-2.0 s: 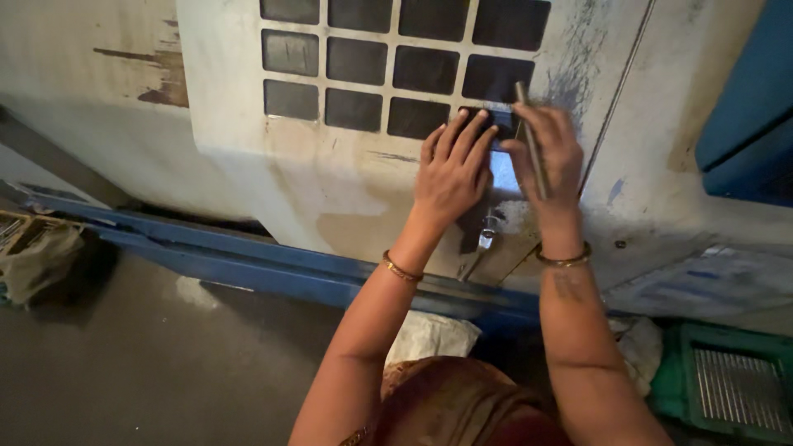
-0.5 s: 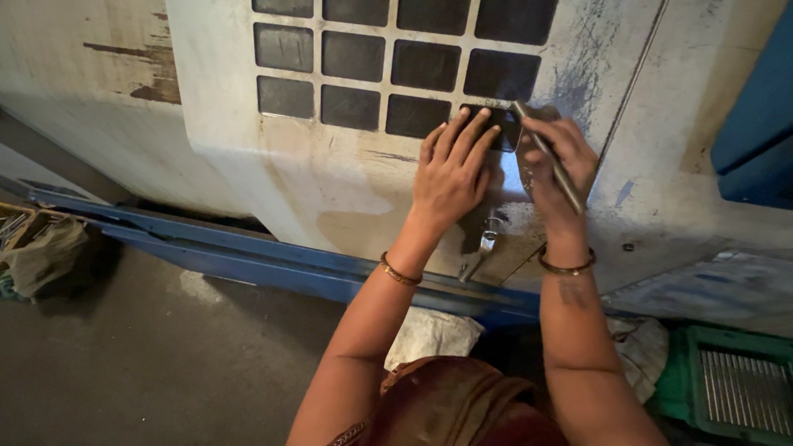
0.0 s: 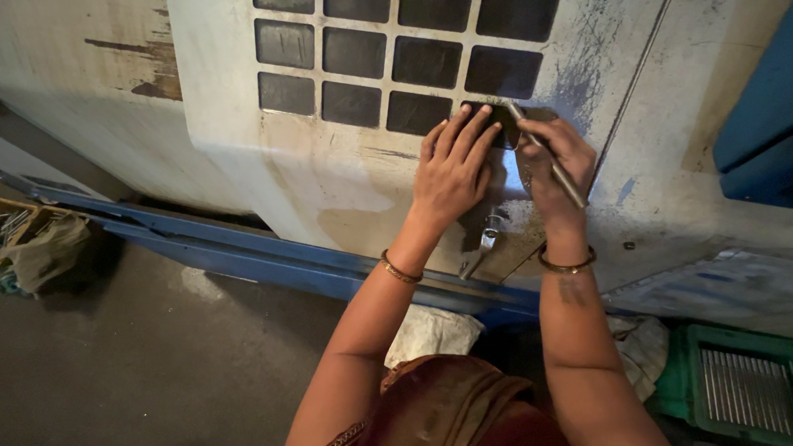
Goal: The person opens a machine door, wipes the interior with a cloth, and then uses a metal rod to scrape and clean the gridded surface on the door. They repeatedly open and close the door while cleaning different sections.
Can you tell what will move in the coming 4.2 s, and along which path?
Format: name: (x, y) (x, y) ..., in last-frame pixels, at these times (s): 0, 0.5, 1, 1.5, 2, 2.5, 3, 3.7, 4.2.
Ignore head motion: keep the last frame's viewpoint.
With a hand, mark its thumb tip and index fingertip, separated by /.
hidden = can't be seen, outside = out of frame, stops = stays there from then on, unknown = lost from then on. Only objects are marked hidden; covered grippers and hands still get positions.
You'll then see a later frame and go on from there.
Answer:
right hand: (528, 148)/(521, 124) (526, 143)/(520, 119) (516, 150)/(528, 109) (519, 146)/(525, 112) (523, 154)/(524, 118) (526, 145)/(520, 124) (528, 150)/(516, 138) (522, 149)/(523, 117) (511, 131)/(527, 107)

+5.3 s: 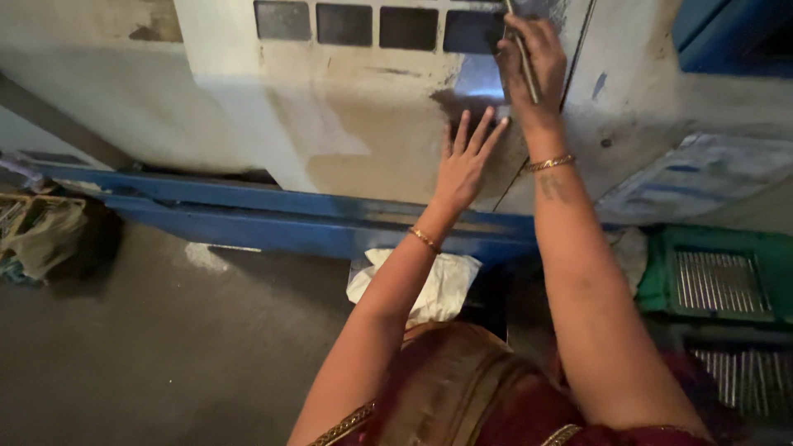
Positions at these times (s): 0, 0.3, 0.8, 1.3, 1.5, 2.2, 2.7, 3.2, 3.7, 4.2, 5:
sliding machine door with gridded window: (375, 68) (380, 69) (335, 63) (254, 62) (221, 64) (153, 76) (139, 89) (138, 97) stops
steel rod: (523, 50) (531, 99) (521, 199) (494, 197) (488, 197) (433, 119) (389, 81) (395, 89) hidden hidden (380, 66)
machined steel rod: hidden hidden hidden hidden hidden hidden hidden (387, 48) (417, 62) hidden hidden
left hand: (474, 157)/(505, 120) (481, 149)/(505, 113) (442, 152)/(464, 117) (372, 147)/(385, 114) (346, 139)/(344, 107) (273, 151)/(257, 118) (258, 164)/(242, 139) (258, 172)/(241, 146) stops
right hand: (498, 41)/(507, 20) (514, 88)/(521, 74) (514, 193)/(506, 181) (480, 191)/(471, 184) (476, 189)/(462, 188) (428, 75)/(415, 71) (380, 17)/(360, 20) (389, 27)/(370, 31) (447, 26)/(413, 26) (414, 14)/(389, 26) (359, 59)/(398, 42)

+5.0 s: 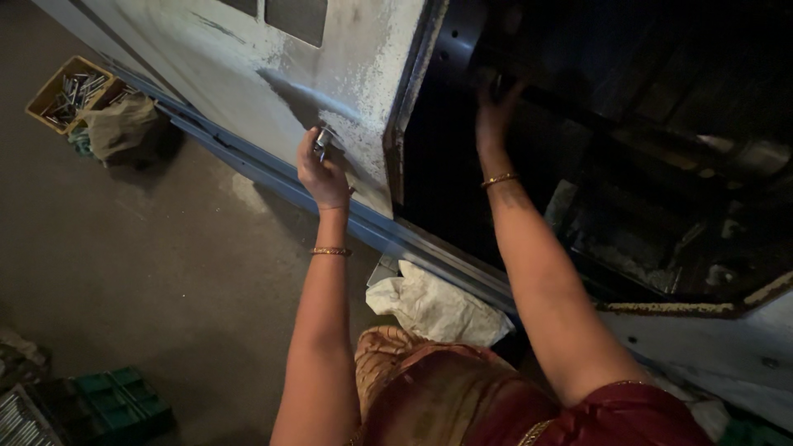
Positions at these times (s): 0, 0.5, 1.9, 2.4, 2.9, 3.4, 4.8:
sliding machine door with gridded window: (221, 35) (220, 31) (247, 7) outside outside (280, 5) (398, 75)
machined steel rod: hidden hidden (494, 168) (727, 247) hidden hidden outside
left hand: (317, 153)/(307, 125) (322, 146)/(309, 122) (342, 123)/(328, 110) (355, 116)/(341, 109) (359, 117)/(356, 114) (365, 131)/(365, 128) (503, 231)/(511, 219)
right hand: (481, 60)/(537, 51) (477, 58)/(536, 42) (478, 148)/(492, 140) (694, 215)/(696, 221) outside outside outside

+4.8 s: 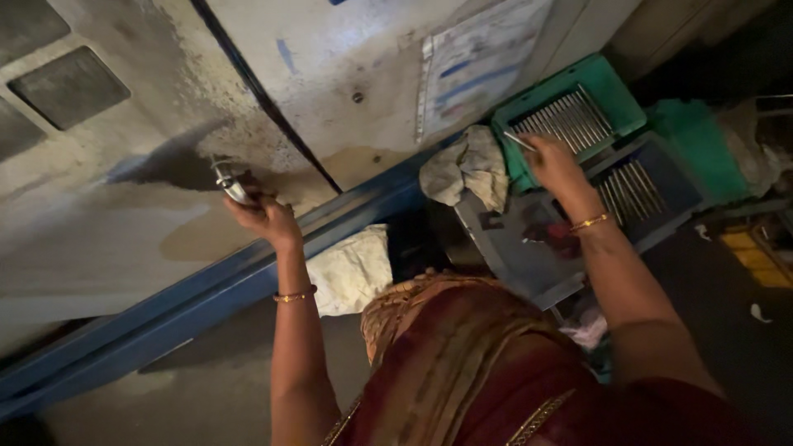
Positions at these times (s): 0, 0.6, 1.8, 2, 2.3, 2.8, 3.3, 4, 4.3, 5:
sliding machine door with gridded window: (87, 186) (111, 177) stops
machined steel rod: (525, 145) (532, 139) (526, 174) (522, 168) (520, 167) (543, 135) (613, 81) (614, 90) (614, 94) (625, 95)
stained beige rag: (467, 171) (467, 171) (467, 171) (467, 171) (467, 171) (467, 171) (467, 171) (467, 171) (467, 171) (477, 155)
left hand: (263, 196)/(248, 186) (318, 215)/(263, 213) (514, 176)/(514, 174) (507, 168)/(513, 171) (503, 165)/(512, 167) (514, 168)/(523, 168) (500, 170)/(507, 170) (510, 162)/(516, 163) (493, 166)/(498, 166) (480, 183)/(486, 178)
right hand: (530, 154)/(522, 139) (534, 148)/(526, 136) (499, 182)/(493, 169) (499, 180)/(495, 164) (498, 179)/(491, 165) (525, 152)/(522, 143) (598, 93)/(599, 83) (605, 102)/(603, 92) (605, 106)/(598, 93) (485, 174)/(482, 152)

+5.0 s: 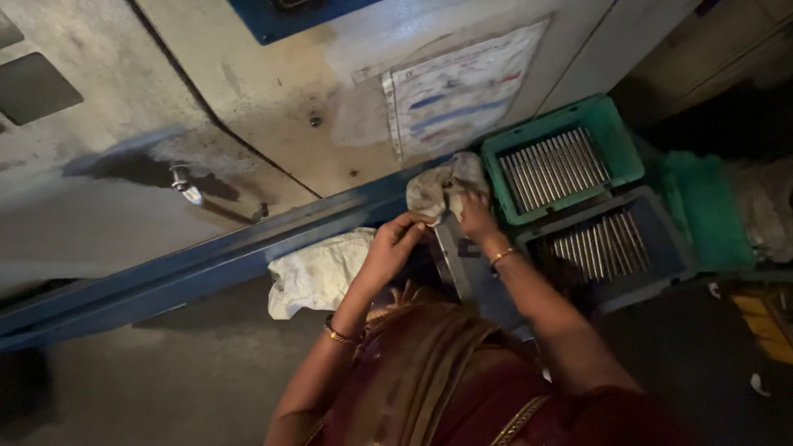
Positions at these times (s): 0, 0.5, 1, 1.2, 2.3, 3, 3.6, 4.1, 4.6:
stained beige rag: (446, 188) (458, 185) (446, 219) (428, 220) (438, 221) (459, 222) (456, 221) (456, 191) (469, 191)
left hand: (422, 227)/(431, 222) (409, 204)/(414, 187) (442, 206)/(450, 193) (419, 204)/(433, 191) (448, 191)/(454, 189) (461, 257)/(457, 213) (436, 241)/(441, 224) (442, 245)/(450, 229) (490, 256)/(498, 243)
right hand: (455, 208)/(456, 185) (508, 211)/(501, 168) (448, 212)/(455, 189) (435, 238)/(431, 213) (437, 216)/(439, 198) (463, 206)/(453, 193) (450, 188)/(449, 197) (470, 209)/(466, 193) (535, 290)/(547, 269)

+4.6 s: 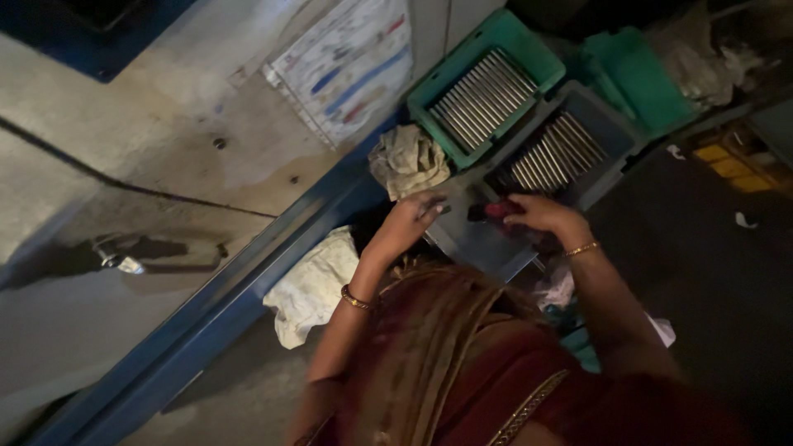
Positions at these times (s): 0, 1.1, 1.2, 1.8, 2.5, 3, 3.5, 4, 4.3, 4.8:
steel rod: hidden hidden hidden (525, 157) (473, 166) (492, 147) (492, 129) (385, 162) (398, 164) (455, 170)
dark maroon floral cloth: (514, 218) (442, 208) (441, 207) (430, 190) (441, 203) (427, 205) (375, 234) (380, 197) (393, 200) (436, 233)
left hand: (442, 209)/(447, 193) (415, 201)/(422, 182) (410, 205)/(418, 185) (400, 185)/(415, 172) (467, 198)/(463, 175) (458, 205)/(452, 189) (393, 217)/(392, 206) (372, 166)/(393, 153) (396, 163)/(398, 165) (466, 191)/(464, 173)
right hand: (505, 222)/(509, 198) (534, 187)/(532, 183) (531, 187)/(532, 183) (519, 168)/(520, 155) (472, 181)/(462, 160) (510, 124)/(515, 112) (527, 116)/(535, 104) (438, 175)/(435, 161) (430, 192)/(423, 177) (461, 145)/(454, 148)

